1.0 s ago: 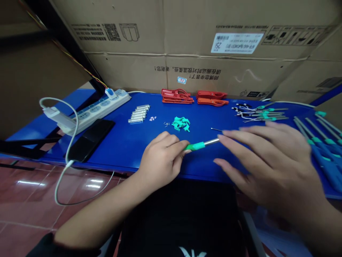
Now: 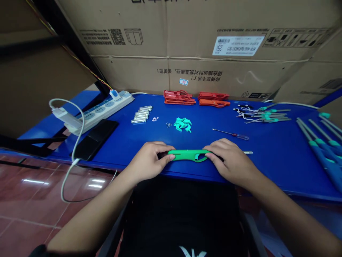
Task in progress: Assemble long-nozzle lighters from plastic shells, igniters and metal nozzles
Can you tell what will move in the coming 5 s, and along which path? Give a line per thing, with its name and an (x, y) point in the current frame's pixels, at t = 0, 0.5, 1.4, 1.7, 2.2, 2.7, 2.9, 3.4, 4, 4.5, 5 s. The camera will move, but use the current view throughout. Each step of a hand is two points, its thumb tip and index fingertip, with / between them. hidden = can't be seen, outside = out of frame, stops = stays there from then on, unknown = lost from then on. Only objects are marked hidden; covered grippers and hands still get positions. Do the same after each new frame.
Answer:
green long-nozzle lighter: (205, 155) (204, 149) (204, 149) (204, 149) (204, 149) (204, 149) (204, 149) (204, 149) (177, 152) (175, 154) (179, 153)
tiny metal screw: hidden hidden hidden hidden (190, 119) (190, 129) (185, 130) (182, 137) hidden hidden hidden
left hand: (175, 155)/(178, 151) (160, 121)/(160, 122) (166, 124)/(165, 124) (168, 118)/(167, 121) (193, 119)/(193, 122) (195, 128)/(192, 133) (191, 128)/(187, 135) (180, 139)/(180, 138) (177, 158)/(176, 147) (176, 157)/(175, 151) (179, 160)/(176, 151)
right hand: (208, 153)/(202, 150) (220, 134)/(219, 129) (224, 131)/(226, 129) (221, 122)/(221, 118) (193, 120)/(192, 121) (191, 133)/(191, 133) (189, 134)/(186, 132) (188, 140)/(185, 140) (183, 154)/(179, 158) (179, 155)/(178, 159) (178, 153)/(178, 154)

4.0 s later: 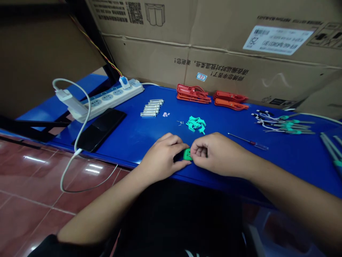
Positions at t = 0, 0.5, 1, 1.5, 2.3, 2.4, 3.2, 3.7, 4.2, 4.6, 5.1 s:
green long-nozzle lighter: (189, 154) (186, 156) (191, 156) (192, 155) (224, 157) (224, 157) (222, 161) stops
small red-handled screwdriver: (248, 141) (248, 141) (248, 141) (248, 141) (251, 143) (250, 136) (195, 141) (195, 143) (195, 141) (194, 141) (190, 142)
right hand: (198, 158)/(194, 162) (194, 159)/(192, 163) (192, 157)/(191, 157) (195, 162)/(188, 158) (257, 145)/(258, 142) (258, 139)/(259, 136) (205, 141)/(193, 129) (204, 143)/(193, 132) (203, 141)/(192, 131) (192, 142)/(180, 135) (192, 143)/(196, 138)

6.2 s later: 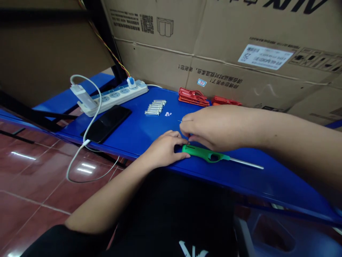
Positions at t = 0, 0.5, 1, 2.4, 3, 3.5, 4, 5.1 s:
green long-nozzle lighter: (218, 156) (218, 156) (218, 156) (219, 159) (218, 159) (221, 157) (246, 111) (208, 105)
small red-handled screwdriver: (190, 138) hidden hidden hidden hidden (251, 120) (242, 130) (242, 130)
left hand: (189, 157)/(189, 146) (189, 156)/(189, 147) (188, 156)/(188, 147) (189, 156)/(188, 147) (189, 156)/(188, 148) (202, 165)/(206, 145) (222, 120)/(215, 122) (213, 106)/(204, 120)

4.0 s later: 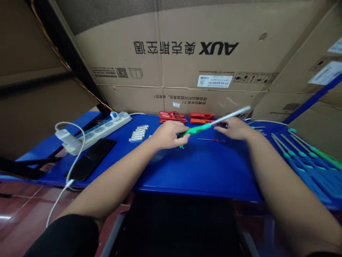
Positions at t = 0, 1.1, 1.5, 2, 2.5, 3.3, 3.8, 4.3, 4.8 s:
green long-nozzle lighter: (204, 127) (180, 125) (177, 125) (177, 124) (177, 125) (249, 149) (287, 170) (286, 167) (286, 167)
left hand: (190, 137)/(187, 139) (185, 125)/(181, 137) (189, 125)/(182, 142) (190, 125)/(182, 143) (189, 125)/(181, 142) (175, 179)/(167, 185) (160, 168)/(156, 170) stops
right hand: (214, 128)/(214, 128) (185, 139)/(183, 130) (186, 140)/(183, 132) (186, 139)/(183, 130) (186, 139)/(182, 131) (266, 173)/(264, 162) (294, 186)/(292, 179) (241, 194)/(233, 184) (229, 197)/(217, 179)

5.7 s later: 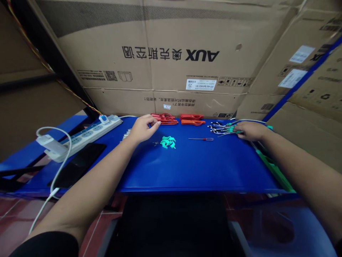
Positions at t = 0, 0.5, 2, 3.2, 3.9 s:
metal nozzle with teal collar and wires: (231, 130) (245, 119) (234, 140) (237, 142) hidden
left hand: (161, 123)/(157, 127) (163, 125)/(159, 128) (168, 129)/(165, 132) (223, 142)/(225, 141) (157, 124)/(158, 123)
right hand: (239, 135)/(235, 135) (244, 120)/(243, 117) (222, 131)/(223, 133) (225, 132)/(222, 132) (231, 140)/(228, 139)

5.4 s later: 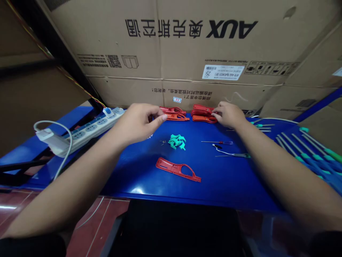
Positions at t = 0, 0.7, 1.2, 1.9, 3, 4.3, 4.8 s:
metal nozzle with teal collar and wires: (238, 154) (233, 156) (214, 162) (198, 169) (184, 166) (184, 163) (187, 160)
red plastic lighter shell cover: (206, 109) (207, 131) stops
left hand: (166, 118)/(162, 122) (176, 181)/(179, 168) (187, 152)/(187, 151) (189, 165)/(186, 171) (188, 165)/(186, 163) (187, 155)/(188, 155) (187, 151)/(189, 149)
right hand: (212, 114)/(211, 114) (234, 159)/(229, 150) (216, 162)/(212, 162) (207, 166)/(204, 167) (190, 160)/(191, 163) (190, 158)/(192, 164) (192, 158)/(191, 152)

